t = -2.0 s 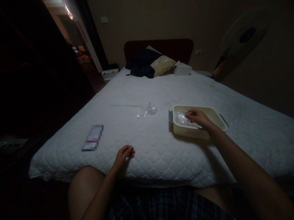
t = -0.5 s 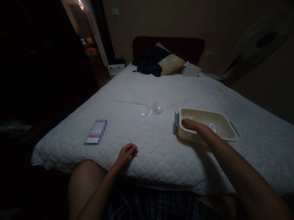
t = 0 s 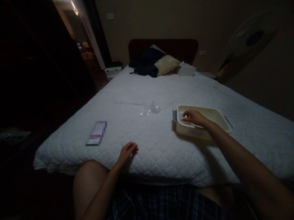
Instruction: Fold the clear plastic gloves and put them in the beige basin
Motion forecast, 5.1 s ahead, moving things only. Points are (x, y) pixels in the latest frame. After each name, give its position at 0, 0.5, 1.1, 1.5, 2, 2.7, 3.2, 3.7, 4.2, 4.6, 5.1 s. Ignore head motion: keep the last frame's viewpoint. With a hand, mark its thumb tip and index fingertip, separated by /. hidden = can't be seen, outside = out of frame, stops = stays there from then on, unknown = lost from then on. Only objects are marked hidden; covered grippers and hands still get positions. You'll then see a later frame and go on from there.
clear plastic glove: (152, 109) (152, 109) (152, 109) (152, 109) (152, 109) (151, 116) (148, 126) (145, 139) (143, 136) (146, 137) (147, 142)
left hand: (136, 145)/(137, 147) (136, 145)/(137, 147) (137, 144)/(137, 147) (136, 144)/(137, 147) (136, 144)/(137, 147) (136, 144)/(137, 147) (135, 142)/(136, 144) (135, 138)/(139, 133) (136, 138)/(138, 138) (136, 138)/(136, 137) (139, 143)/(138, 133)
right hand: (182, 119)/(183, 118) (182, 120)/(182, 121) (161, 121)/(159, 119) (150, 133)/(148, 133) (144, 122)/(143, 118) (145, 128)/(145, 126) (157, 134)/(157, 133) (154, 131)/(154, 129) (153, 131)/(153, 130) (151, 132)/(150, 131) (151, 131)/(150, 133)

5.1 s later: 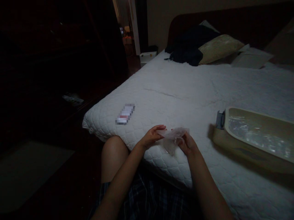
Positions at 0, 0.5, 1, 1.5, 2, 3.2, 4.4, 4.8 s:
clear plastic glove: (173, 139) (167, 138) (162, 145) (168, 147) (166, 145) (166, 145) (164, 138) (163, 135)
left hand: (164, 137)/(164, 126) (157, 128)/(160, 128) (155, 126)/(160, 133) (162, 127)/(163, 134) (158, 126)/(160, 130) (158, 128)/(156, 128) (156, 138)/(157, 127) (157, 138)/(160, 127)
right hand: (180, 129)/(178, 130) (183, 127)/(181, 131) (190, 126)/(179, 125) (183, 129)/(177, 130) (176, 130)/(176, 130) (177, 130)/(176, 128) (179, 127)/(180, 125) (168, 142)/(165, 134)

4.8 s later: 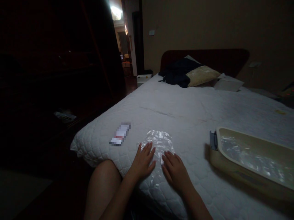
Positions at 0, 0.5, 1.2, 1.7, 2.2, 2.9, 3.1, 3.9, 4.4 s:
clear plastic glove: (160, 158) (166, 160) (164, 159) (160, 159) (159, 161) (162, 160) (162, 160) (159, 159) (157, 159)
left hand: (154, 162)/(156, 148) (156, 164)/(158, 149) (153, 160)/(154, 157) (153, 160)/(156, 153) (144, 159)/(143, 159) (145, 157)/(146, 159) (143, 157)/(144, 157) (136, 162)/(139, 157) (147, 175)/(149, 166)
right hand: (166, 166)/(162, 157) (183, 162)/(182, 160) (188, 156)/(186, 154) (163, 146)/(164, 138) (164, 145)/(165, 138) (173, 139)/(171, 136) (187, 138)/(181, 138) (175, 168)/(175, 159) (164, 177)/(164, 166)

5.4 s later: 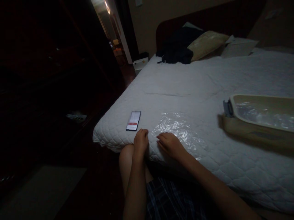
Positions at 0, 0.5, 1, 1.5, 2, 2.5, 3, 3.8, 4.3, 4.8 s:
left hand: (147, 133)/(150, 132) (147, 133)/(150, 131) (157, 132)/(160, 127) (158, 130)/(159, 129) (161, 129)/(159, 128) (163, 130)/(158, 127) (162, 131)/(161, 130) (176, 136)/(177, 134) (210, 149)/(208, 146) (195, 134)/(197, 133)
right hand: (160, 142)/(157, 140) (157, 137)/(156, 139) (164, 130)/(163, 131) (165, 128)/(164, 129) (168, 125)/(166, 125) (171, 125)/(169, 122) (171, 126)/(169, 124) (200, 122)/(199, 122) stops

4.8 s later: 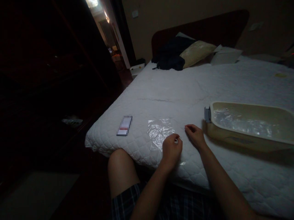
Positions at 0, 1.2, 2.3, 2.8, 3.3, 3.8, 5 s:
left hand: (178, 139)/(180, 138) (169, 137)/(170, 139) (149, 127)/(149, 126) (148, 128)/(148, 127) (148, 126)/(148, 126) (148, 129)/(147, 129) (151, 134)/(149, 134)
right hand: (185, 127)/(185, 127) (177, 138)/(180, 137) (170, 126)/(170, 125) (171, 126)/(172, 125) (172, 124)/(172, 123) (171, 126)/(173, 127) (174, 135)/(175, 133)

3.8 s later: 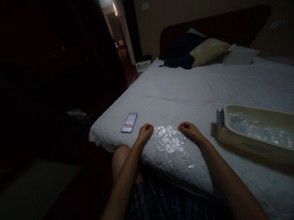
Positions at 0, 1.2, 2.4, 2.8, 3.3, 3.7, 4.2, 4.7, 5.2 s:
left hand: (153, 128)/(152, 128) (158, 134)/(155, 133) (152, 139)/(157, 137) (153, 137)/(156, 138) (159, 141)/(161, 143) (158, 142)/(155, 143) (158, 133)/(158, 131) (156, 137)/(156, 126) (154, 138)/(157, 135)
right hand: (179, 127)/(180, 128) (182, 136)/(182, 134) (186, 138)/(183, 138) (187, 139)/(183, 138) (183, 140)/(181, 141) (184, 141)/(186, 139) (181, 134)/(184, 132) (179, 139)/(180, 129) (180, 139)/(181, 137)

